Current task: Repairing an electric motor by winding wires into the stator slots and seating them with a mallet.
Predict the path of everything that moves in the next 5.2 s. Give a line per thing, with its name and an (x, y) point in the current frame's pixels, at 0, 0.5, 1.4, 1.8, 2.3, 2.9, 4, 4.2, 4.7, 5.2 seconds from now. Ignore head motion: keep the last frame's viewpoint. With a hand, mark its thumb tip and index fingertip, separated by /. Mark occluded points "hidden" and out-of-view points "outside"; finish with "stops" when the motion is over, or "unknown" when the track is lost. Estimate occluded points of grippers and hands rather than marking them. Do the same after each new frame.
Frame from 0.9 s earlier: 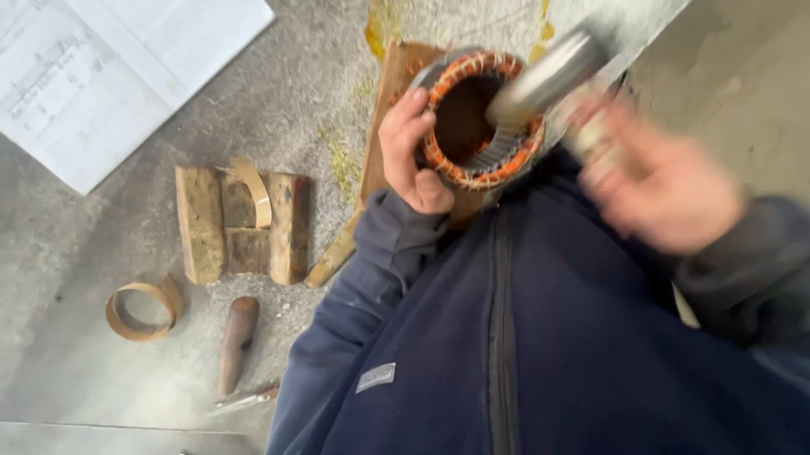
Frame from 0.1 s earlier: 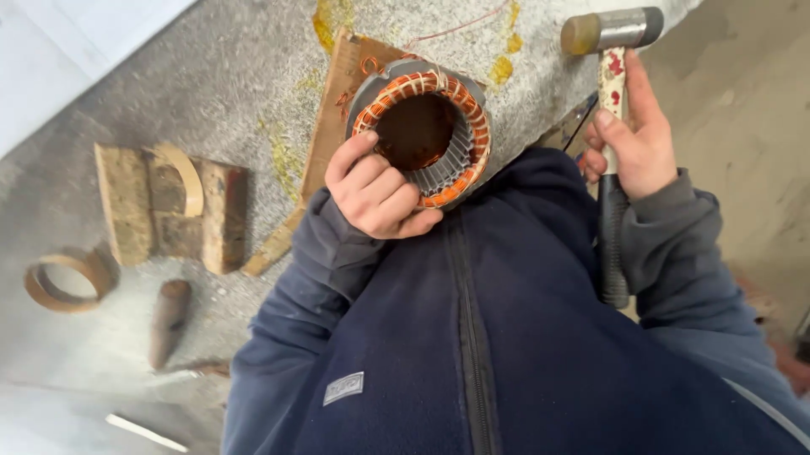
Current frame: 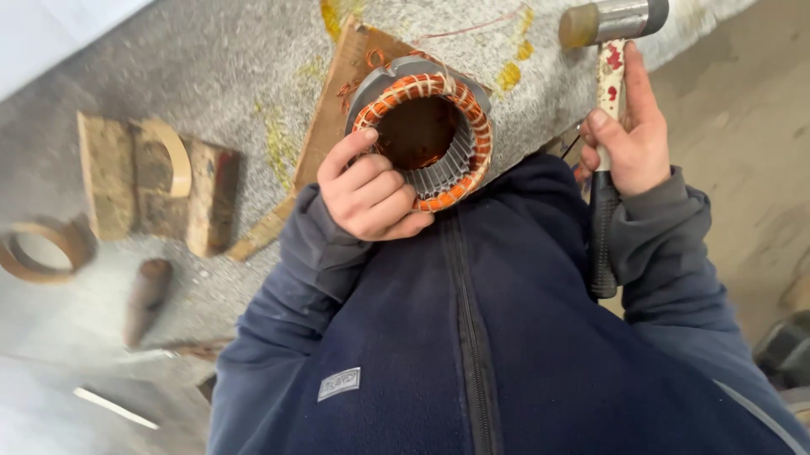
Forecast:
copper-wound motor stator: (418, 134) (381, 151) (385, 121) (387, 135) (373, 135) (385, 145) (398, 186) (388, 184) (377, 148) (381, 141)
soft-faced mallet with white and black handle: (610, 111) (589, 56) stops
left hand: (431, 210)/(400, 192) (382, 194)/(336, 114) (382, 163)/(339, 75) (378, 125)/(375, 68) (373, 177)/(349, 105) (401, 240)/(375, 188) (410, 260)/(354, 142) (407, 255)/(354, 146) (408, 243)/(350, 147) (410, 233)/(362, 152)
right hand: (594, 121)/(628, 49) (600, 80)/(606, 31) (440, 130)/(422, 44) (430, 108)/(407, 75) (503, 113)/(499, 70) (531, 136)/(536, 127) (469, 239)/(442, 120) (464, 230)/(431, 120) (446, 227)/(441, 95) (430, 217)/(444, 98)

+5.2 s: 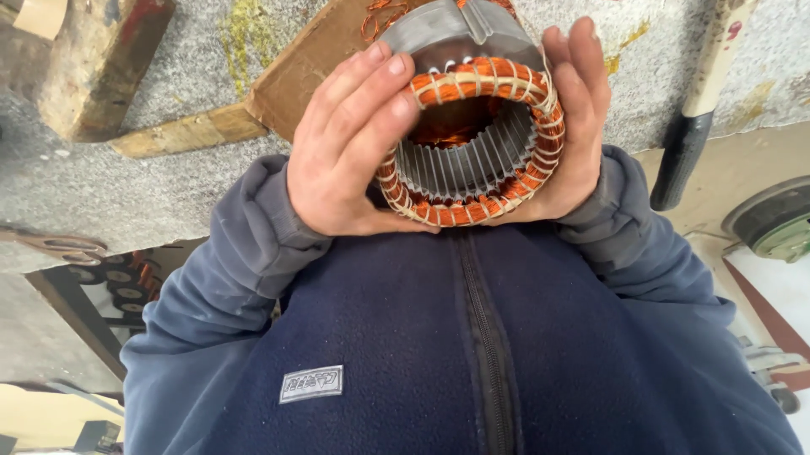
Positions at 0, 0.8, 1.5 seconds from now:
copper-wound motor stator: (466, 119) (454, 148) (454, 148)
left hand: (428, 221)/(417, 112) (391, 258)/(364, 194) (250, 263)/(237, 251)
right hand: (453, 200)/(579, 79) (480, 221)/(517, 174) (254, 296)/(257, 290)

